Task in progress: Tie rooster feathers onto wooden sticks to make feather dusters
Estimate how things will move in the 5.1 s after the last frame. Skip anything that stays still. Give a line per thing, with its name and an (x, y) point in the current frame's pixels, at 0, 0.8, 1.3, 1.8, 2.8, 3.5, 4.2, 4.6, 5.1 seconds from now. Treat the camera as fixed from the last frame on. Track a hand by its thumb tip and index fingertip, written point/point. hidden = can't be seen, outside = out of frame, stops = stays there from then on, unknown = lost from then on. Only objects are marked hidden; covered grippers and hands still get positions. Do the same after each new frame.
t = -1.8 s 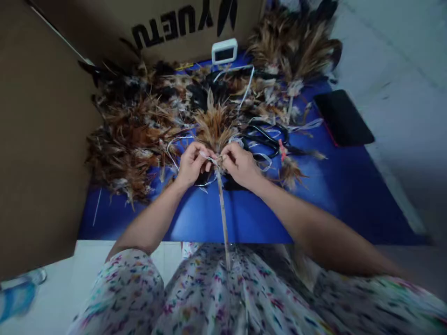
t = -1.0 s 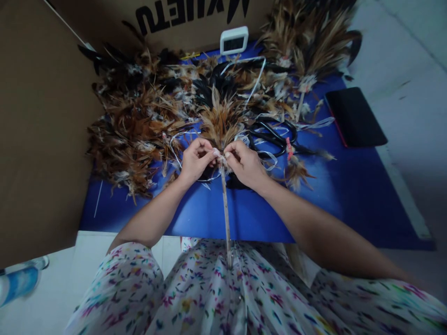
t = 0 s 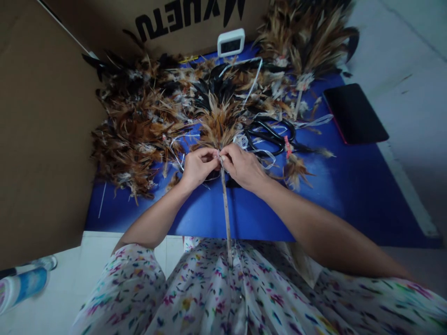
left hand: (224, 160)/(219, 157) (224, 158)/(218, 157) (223, 157)/(219, 159) (222, 157)/(218, 159) (220, 159)/(214, 158) (217, 155)/(216, 158) (218, 152)/(213, 152) (213, 147)/(209, 145) (208, 150)/(204, 146)
right hand: (223, 157)/(220, 157) (229, 154)/(228, 149) (226, 157)/(224, 150) (225, 153)/(224, 156) (222, 161)/(219, 164) (223, 150)/(216, 150) (222, 148)/(216, 147) (221, 154)/(218, 151) (232, 150)/(227, 149)

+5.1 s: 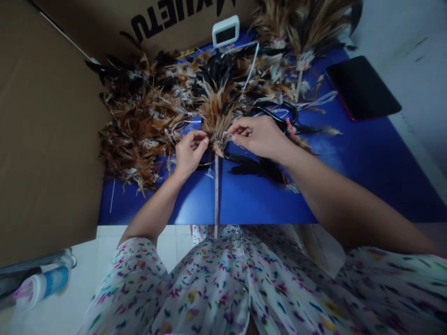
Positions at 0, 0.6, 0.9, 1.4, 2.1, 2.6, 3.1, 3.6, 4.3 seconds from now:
feather duster with wooden stick: (217, 132) (217, 135) (217, 130) (221, 122) (209, 109) (212, 108) (219, 114) (219, 115) (209, 117)
white binding string: (222, 140) (224, 147) (222, 145) (221, 136) (212, 128) (216, 127) (219, 130) (223, 130) (215, 134)
left hand: (209, 139)/(205, 136) (219, 150)/(212, 150) (222, 147)/(214, 153) (222, 140)/(219, 140) (213, 127)/(207, 131) (213, 130)/(211, 133) (221, 133)/(216, 138) (218, 135)/(216, 139) (201, 122)/(209, 139)
right hand: (232, 137)/(227, 137) (240, 146)/(234, 140) (226, 144)/(224, 149) (227, 138)/(223, 141) (220, 140)/(219, 128) (231, 129)/(227, 129) (228, 128)/(231, 136) (232, 121)/(237, 133) (225, 135)/(229, 143)

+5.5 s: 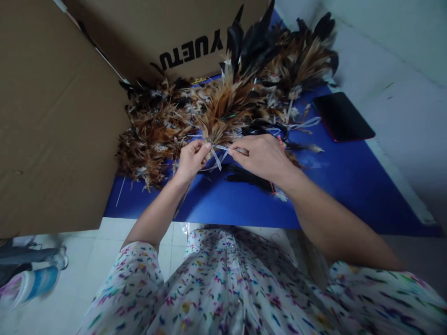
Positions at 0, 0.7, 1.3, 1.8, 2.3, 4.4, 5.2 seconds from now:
feather duster with wooden stick: (215, 130) (216, 126) (201, 122) (194, 135) (201, 118) (152, 126) (167, 105)
white binding string: (219, 149) (211, 146) (206, 107) (207, 99) (208, 91) (131, 128) (148, 127)
left hand: (213, 143)/(207, 151) (192, 151)/(197, 144) (193, 109)/(172, 135) (202, 68)/(180, 91) (207, 20)/(184, 52) (125, 129)/(135, 125) (158, 122)/(149, 127)
right hand: (234, 150)/(230, 152) (224, 146)/(223, 150) (216, 104)/(209, 108) (227, 70)/(220, 81) (219, 85)/(216, 95) (250, 111)/(240, 111) (214, 143)/(208, 128)

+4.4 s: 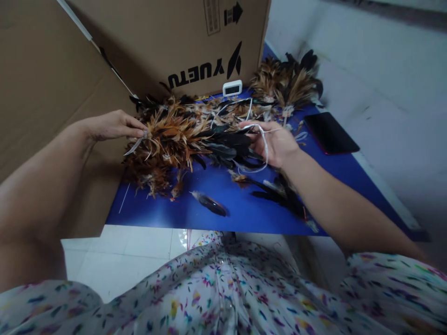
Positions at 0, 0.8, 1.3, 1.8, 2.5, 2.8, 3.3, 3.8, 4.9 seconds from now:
feather duster with wooden stick: (164, 137) (179, 119) (158, 80) (176, 94) (215, 127) (221, 134) (227, 143) (227, 146) (237, 147)
white binding string: (143, 138) (161, 138) (149, 100) (169, 114) (214, 145) (217, 150) (220, 157) (221, 160) (231, 163)
left hand: (138, 138)/(147, 135) (170, 134)/(162, 137) (152, 98)/(145, 105) (171, 111)/(166, 117) (214, 139)/(206, 146) (220, 144)/(213, 152) (221, 152)/(222, 161) (223, 158)/(221, 164) (231, 162)/(231, 163)
right hand: (252, 126)/(243, 126) (220, 153)/(213, 140) (223, 127)/(228, 133) (258, 147)/(260, 144) (218, 147)/(225, 151) (220, 152)/(220, 155) (220, 162)/(225, 167) (226, 163)/(227, 169) (234, 164)/(230, 167)

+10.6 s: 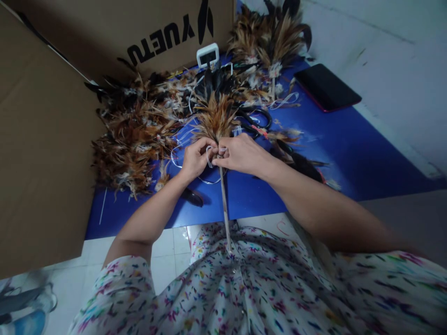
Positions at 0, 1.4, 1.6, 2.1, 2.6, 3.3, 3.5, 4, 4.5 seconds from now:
right hand: (216, 160)/(220, 156) (223, 149)/(218, 151) (224, 148)/(216, 148) (223, 147)/(216, 146) (221, 143)/(214, 144) (220, 143)/(214, 146) (221, 141)/(215, 144) (223, 139)/(216, 140) (223, 145)/(215, 144)

